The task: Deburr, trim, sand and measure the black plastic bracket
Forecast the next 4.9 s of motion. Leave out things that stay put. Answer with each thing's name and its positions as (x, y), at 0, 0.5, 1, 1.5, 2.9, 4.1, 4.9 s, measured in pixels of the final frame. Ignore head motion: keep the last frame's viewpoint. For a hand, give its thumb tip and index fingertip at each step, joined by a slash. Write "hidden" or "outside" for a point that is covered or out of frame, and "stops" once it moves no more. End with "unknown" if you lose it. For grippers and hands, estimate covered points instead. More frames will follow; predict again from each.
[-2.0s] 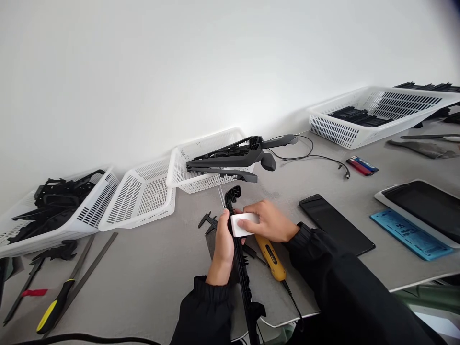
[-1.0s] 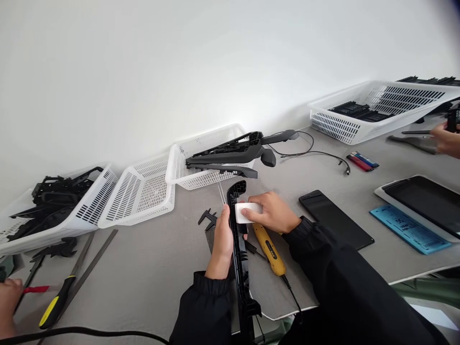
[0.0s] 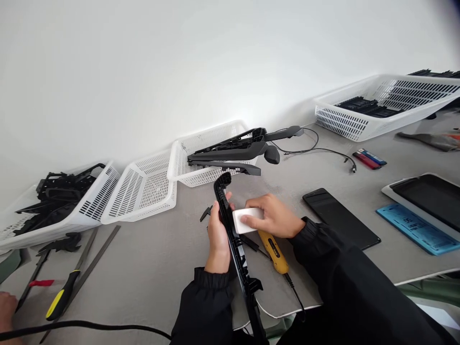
long black plastic bracket: (238, 252) (235, 253) (236, 256) (236, 254) (234, 258) (236, 261) (238, 263)
white and pale green sanding block: (247, 220) (237, 231) (238, 236) (238, 236) (242, 237) (244, 247) (237, 249)
left hand: (218, 199)/(230, 196) (208, 197)/(224, 193) (210, 197)/(225, 194) (205, 199)/(220, 195) (200, 202)/(214, 194) (194, 203)/(207, 194) (198, 203)/(212, 197)
right hand: (239, 218)/(255, 220) (228, 229)/(240, 230) (228, 234)/(245, 234) (230, 236)/(241, 236) (234, 238)/(247, 236) (236, 254)/(252, 245) (226, 249)/(242, 243)

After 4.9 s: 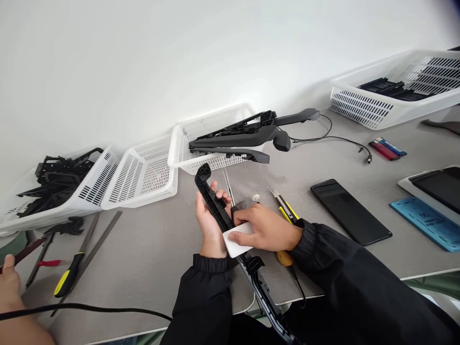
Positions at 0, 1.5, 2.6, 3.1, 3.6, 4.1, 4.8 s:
long black plastic bracket: (239, 251) (223, 213) (218, 211) (219, 215) (218, 212) stops
white and pale green sanding block: (239, 239) (245, 221) (247, 218) (241, 237) (241, 234) (242, 232) (243, 235)
left hand: (200, 191)/(214, 185) (213, 184)/(221, 189) (209, 183)/(217, 192) (206, 185)/(213, 182) (206, 185)/(212, 184) (200, 186)/(207, 184) (200, 186)/(207, 184)
right hand: (228, 238)/(245, 233) (235, 218)/(244, 217) (236, 215)/(247, 216) (228, 232)/(245, 229) stops

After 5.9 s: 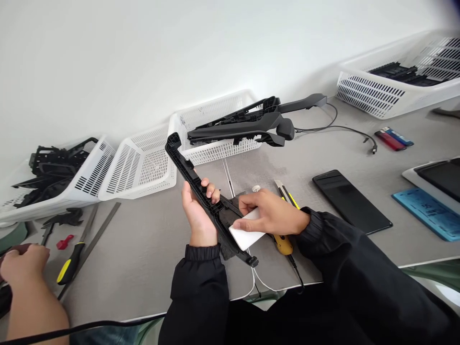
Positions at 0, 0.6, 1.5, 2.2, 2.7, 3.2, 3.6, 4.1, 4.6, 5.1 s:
long black plastic bracket: (206, 202) (208, 202) (205, 202) (224, 208) (243, 229) (247, 238) stops
white and pale green sanding block: (247, 229) (241, 248) (249, 233) (256, 185) (279, 175) (258, 186) (259, 179) (258, 186) (257, 188) (260, 186)
left hand: (188, 180)/(196, 174) (190, 180)/(198, 177) (190, 179)/(197, 183) (201, 175)/(220, 175) (232, 178)/(243, 176) (236, 180)/(248, 185) (241, 181)/(254, 181) (235, 179)/(251, 177) (236, 179)/(243, 169) (238, 180)/(243, 171)
right hand: (230, 230)/(249, 221) (226, 248)/(243, 233) (233, 230)/(251, 221) (256, 168)/(255, 176) (257, 180)/(268, 175) (244, 188)/(250, 176) (253, 173)/(264, 175) (248, 183)/(260, 183) stops

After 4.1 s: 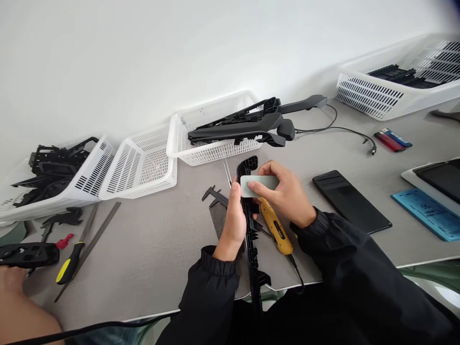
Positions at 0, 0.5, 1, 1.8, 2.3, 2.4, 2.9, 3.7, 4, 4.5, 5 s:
long black plastic bracket: (251, 241) (250, 240) (250, 241) (246, 239) (248, 239) (247, 239) (246, 240) (243, 241) (242, 237) stops
white and pale green sanding block: (259, 186) (258, 188) (261, 186) (257, 191) (256, 192) (257, 190) (259, 189) (261, 186) (248, 208) (244, 211) (248, 219)
left hand: (236, 179)/(252, 177) (237, 179)/(244, 169) (239, 180)/(243, 171) (231, 179)/(239, 175) (231, 178)/(238, 172) (231, 178)/(235, 170) (232, 176)/(242, 177) (230, 178)/(238, 185) (218, 178)/(228, 174) (208, 177)/(222, 171) (211, 177)/(224, 171)
right hand: (249, 183)/(261, 182) (250, 182)/(261, 183) (251, 183)/(262, 183) (248, 187)/(259, 186) (246, 190)/(258, 187) (247, 189)/(258, 186) (249, 183)/(261, 184) (249, 185)/(260, 183) (236, 208)/(246, 203) (232, 209)/(247, 206) (232, 217)/(252, 211)

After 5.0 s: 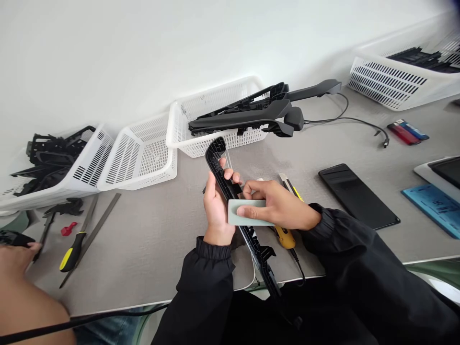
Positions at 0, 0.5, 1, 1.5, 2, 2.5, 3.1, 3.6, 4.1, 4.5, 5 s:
long black plastic bracket: (245, 230) (244, 234) (241, 228) (237, 228) (238, 230) (240, 230) (237, 197) (240, 185) (238, 184) (240, 186) (227, 186)
white and pale green sanding block: (249, 213) (252, 219) (251, 204) (256, 214) (257, 220) (253, 232) (248, 207) (254, 200) (254, 196) (253, 205) (258, 200)
left hand: (211, 168)/(225, 162) (210, 169)/(223, 161) (207, 168)/(221, 161) (203, 168)/(215, 160) (211, 168)/(227, 161) (209, 169)/(224, 162) (213, 167)/(235, 159) (235, 170)/(238, 156) (229, 165)/(245, 169) (233, 167)/(245, 172) (216, 164)/(230, 171)
right hand: (233, 211)/(254, 204) (233, 218)/(254, 209) (236, 202)/(258, 198) (238, 216)/(258, 207) (241, 223)/(259, 209) (239, 239)/(255, 224) (235, 204)/(254, 208) (240, 196)/(261, 203) (241, 192)/(260, 199) (240, 205)/(262, 205) (243, 199)/(265, 202)

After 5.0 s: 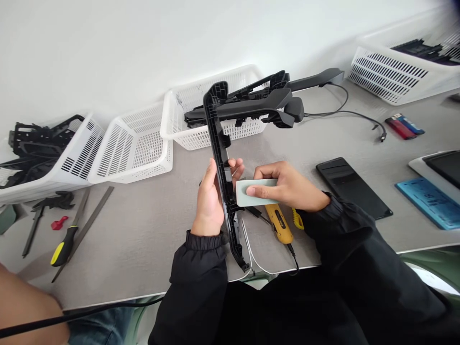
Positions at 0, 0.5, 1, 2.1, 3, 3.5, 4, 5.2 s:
long black plastic bracket: (225, 178) (222, 179) (219, 178) (213, 188) (214, 189) (212, 190) (217, 181) (212, 160)
white and pale green sanding block: (257, 193) (251, 202) (252, 201) (244, 221) (242, 230) (247, 222) (241, 214) (247, 208)
left hand: (214, 155)/(228, 163) (211, 151)/(220, 156) (213, 153)/(214, 152) (191, 160)/(212, 145) (191, 160)/(210, 148) (188, 161)/(207, 151) (198, 158)/(219, 147) (205, 159)/(219, 147)
right hand: (241, 191)/(263, 195) (238, 202)/(260, 201) (239, 200)/(260, 200) (228, 224)/(252, 220) (225, 233)/(254, 224) (228, 224)/(256, 219) (226, 211)/(251, 211) (232, 206)/(257, 209)

